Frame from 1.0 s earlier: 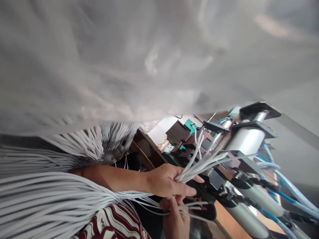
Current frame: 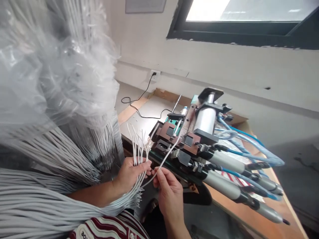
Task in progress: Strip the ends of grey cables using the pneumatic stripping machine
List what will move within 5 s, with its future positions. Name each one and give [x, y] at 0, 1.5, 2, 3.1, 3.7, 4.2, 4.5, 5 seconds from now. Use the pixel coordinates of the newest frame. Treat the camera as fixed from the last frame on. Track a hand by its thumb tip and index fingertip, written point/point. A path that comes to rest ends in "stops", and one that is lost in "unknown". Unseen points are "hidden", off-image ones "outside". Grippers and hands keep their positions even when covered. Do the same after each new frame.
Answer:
bundle of grey cables: [134, 193] [143, 190] [147, 193] [144, 191] [144, 186] [144, 187] [146, 188] [145, 185]
left hand: [151, 163]/[152, 167] [155, 160]/[151, 159] [159, 171]/[158, 171] [162, 174]/[156, 174] [154, 160]/[155, 163] [153, 159]/[157, 162] [161, 170]/[161, 172] [155, 164]/[157, 164]
right hand: [159, 171]/[154, 169] [162, 172]/[155, 170] [167, 166]/[155, 164] [167, 173]/[158, 178] [168, 160]/[164, 159] [168, 157]/[164, 159] [162, 161]/[155, 160] [167, 164]/[159, 164]

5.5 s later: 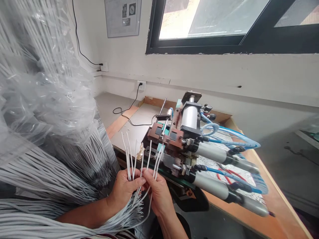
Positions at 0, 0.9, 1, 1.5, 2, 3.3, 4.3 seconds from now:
bundle of grey cables: [134, 201] [135, 201] [134, 201] [133, 202] [134, 203] [136, 205] [133, 212]
left hand: [146, 178]/[144, 180] [143, 173]/[143, 174] [143, 175]/[141, 172] [137, 167]/[140, 166] [144, 173]/[144, 186] [148, 178]/[145, 192] [149, 183]/[146, 204]
right hand: [147, 170]/[143, 171] [152, 166]/[148, 170] [150, 167]/[146, 169] [154, 167]/[151, 167] [147, 169]/[141, 171] [156, 170]/[153, 175] [150, 171]/[146, 172]

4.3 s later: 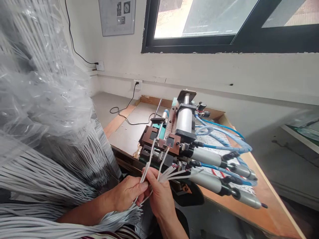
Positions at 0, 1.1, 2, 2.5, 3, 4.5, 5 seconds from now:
bundle of grey cables: [133, 210] [131, 207] [131, 202] [133, 202] [133, 201] outside outside
left hand: [147, 180]/[145, 201] [143, 166]/[150, 165] [139, 151]/[147, 154] [148, 158]/[154, 165] [148, 155]/[153, 161] [75, 189]/[91, 204] outside/[42, 224]
right hand: [148, 169]/[144, 170] [140, 178]/[137, 178] [151, 162]/[148, 163] [150, 171]/[145, 174] [154, 169]/[150, 174] [140, 210]/[136, 214] unknown

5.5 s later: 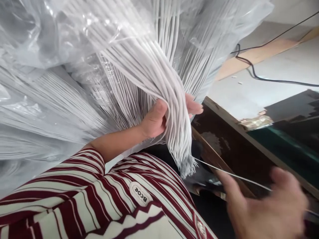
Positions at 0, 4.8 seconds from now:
left hand: [154, 96]/[195, 101] [115, 176]/[125, 156]

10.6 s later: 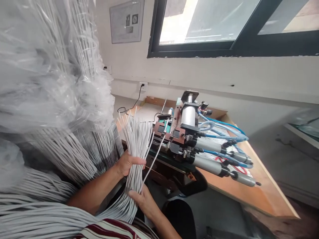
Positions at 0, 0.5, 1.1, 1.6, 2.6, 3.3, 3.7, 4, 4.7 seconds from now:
bundle of grey cables: [136, 166] [136, 164] [139, 160] [140, 162] [142, 159] [141, 164] [141, 165] stops
left hand: [145, 162]/[144, 158] [147, 161]/[144, 157] [148, 159]/[146, 154] [149, 161]/[147, 157] [150, 155]/[148, 148] [150, 163]/[148, 157] [151, 163]/[148, 157] [151, 166]/[151, 155] [152, 166]/[151, 159]
right hand: [130, 188]/[130, 181] [160, 155]/[155, 155] [159, 163]/[153, 163] [157, 162]/[151, 164] [163, 147]/[160, 149] [161, 153]/[157, 155] [161, 151]/[157, 154] [157, 152]/[154, 156] [156, 151]/[153, 154]

